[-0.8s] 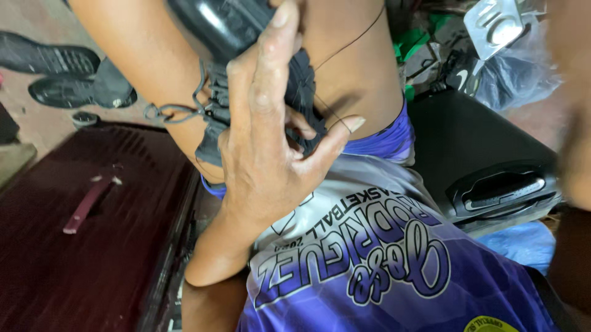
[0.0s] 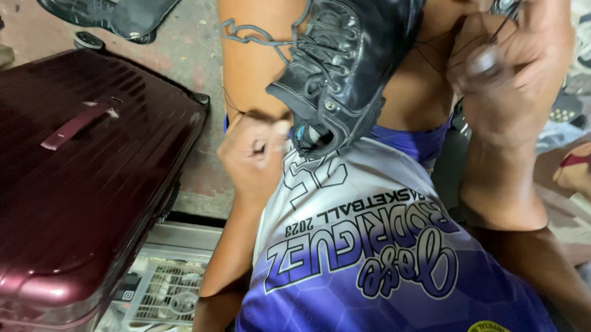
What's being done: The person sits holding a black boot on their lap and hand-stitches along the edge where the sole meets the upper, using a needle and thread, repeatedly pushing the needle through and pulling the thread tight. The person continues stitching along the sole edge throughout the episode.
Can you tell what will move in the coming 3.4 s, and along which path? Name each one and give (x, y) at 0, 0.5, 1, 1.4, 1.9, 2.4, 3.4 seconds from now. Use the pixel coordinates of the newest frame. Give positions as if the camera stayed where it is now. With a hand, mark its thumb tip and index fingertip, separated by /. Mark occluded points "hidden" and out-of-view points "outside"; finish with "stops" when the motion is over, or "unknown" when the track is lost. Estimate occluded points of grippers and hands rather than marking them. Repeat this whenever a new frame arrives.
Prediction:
black leather boot: (346, 57) (345, 63) (350, 55) (356, 50) (336, 53) (334, 56) (338, 43)
stitching awl needle: (505, 22) (452, 51) (447, 53) (446, 37) (494, 79) (525, 44) hidden
black thread: (429, 55) (429, 48) (243, 123) (259, 109) (442, 30) (458, 35) (454, 13)
left hand: (284, 123)/(267, 142) (285, 138)/(286, 126) (211, 142)/(202, 167) (226, 129)/(224, 126) (315, 95)/(313, 85) (314, 111)/(321, 100) (344, 136)/(344, 100)
right hand: (454, 68)/(492, 20) (384, 80)/(434, 5) (381, 81)/(437, 22) (390, 67)/outside (410, 102)/(451, 0) (478, 34)/(485, 46) (529, 29)/(521, 12)

